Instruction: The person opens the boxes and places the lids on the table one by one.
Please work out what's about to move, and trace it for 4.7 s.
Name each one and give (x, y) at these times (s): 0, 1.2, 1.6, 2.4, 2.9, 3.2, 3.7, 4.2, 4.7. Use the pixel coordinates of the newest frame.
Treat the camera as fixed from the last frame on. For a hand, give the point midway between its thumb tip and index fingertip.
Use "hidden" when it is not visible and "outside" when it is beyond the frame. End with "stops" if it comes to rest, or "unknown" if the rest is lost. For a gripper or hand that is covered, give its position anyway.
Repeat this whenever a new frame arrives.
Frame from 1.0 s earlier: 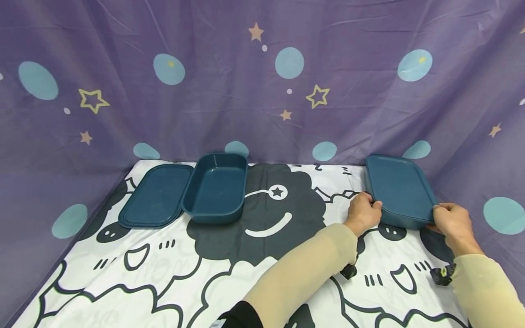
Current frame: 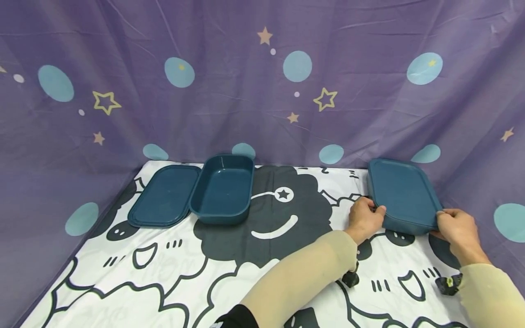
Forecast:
teal rectangular plastic lid: (404, 192) (389, 192) (386, 191) (380, 191) (376, 191) (372, 191) (369, 190) (365, 190) (361, 190)
teal rectangular plastic box: (407, 227) (390, 226) (387, 226) (381, 226) (376, 227) (373, 226) (370, 225) (365, 225) (361, 225)
left hand: (373, 207) (358, 206) (354, 205) (349, 206) (344, 207) (342, 206) (338, 206) (334, 206) (330, 205)

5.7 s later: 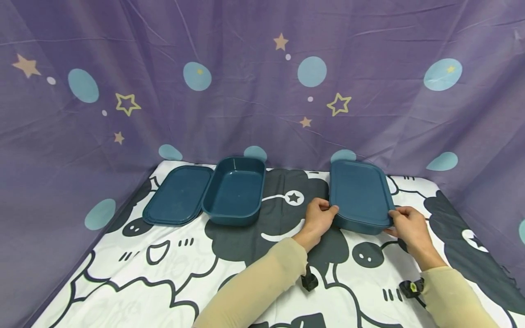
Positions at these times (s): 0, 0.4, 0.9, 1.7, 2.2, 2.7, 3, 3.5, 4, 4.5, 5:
teal rectangular plastic lid: (361, 193) (357, 193) (354, 192) (346, 192) (343, 191) (340, 191) (338, 191) (336, 190) (333, 190) (330, 190) (326, 190)
teal rectangular plastic box: (360, 228) (356, 228) (353, 227) (346, 226) (342, 226) (340, 226) (338, 226) (335, 225) (331, 225) (328, 224) (325, 225)
left hand: (329, 207) (325, 207) (322, 207) (315, 207) (312, 207) (309, 207) (307, 207) (304, 207) (302, 207) (298, 207) (295, 207)
right hand: (386, 210) (384, 209) (379, 210) (373, 208) (369, 208) (366, 207) (364, 207) (361, 206) (358, 205) (354, 204) (351, 204)

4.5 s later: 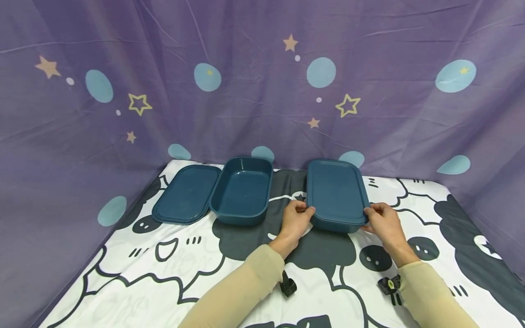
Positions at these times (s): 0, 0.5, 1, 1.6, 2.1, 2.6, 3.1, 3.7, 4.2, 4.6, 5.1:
teal rectangular plastic lid: (337, 191) (333, 191) (330, 191) (326, 190) stops
left hand: (305, 208) (302, 208) (299, 208) (295, 207) (295, 206) (296, 202) stops
right hand: (362, 206) (358, 206) (355, 206) (351, 205) (350, 203) stops

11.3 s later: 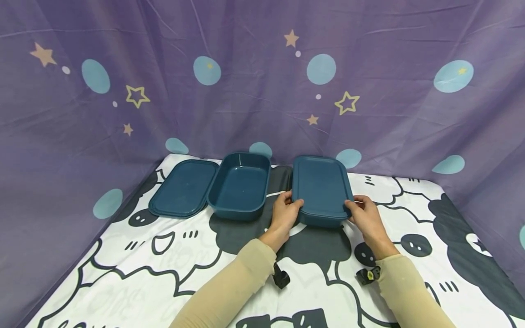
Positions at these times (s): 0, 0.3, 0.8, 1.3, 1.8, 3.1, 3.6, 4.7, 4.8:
right hand: (345, 197) (344, 197) (344, 197) (344, 197) (343, 198) (345, 198) (340, 200) (319, 208) (317, 210)

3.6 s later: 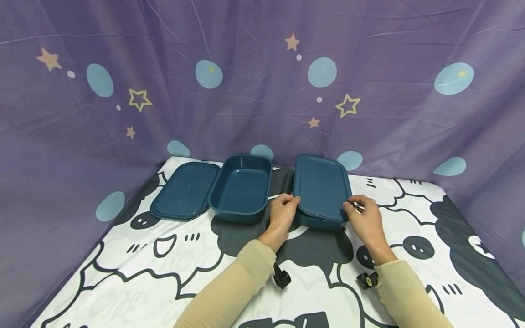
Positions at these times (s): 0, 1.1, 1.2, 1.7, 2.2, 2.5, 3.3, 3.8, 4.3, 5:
right hand: (342, 201) (320, 210) (318, 212) (315, 215) (317, 214) stops

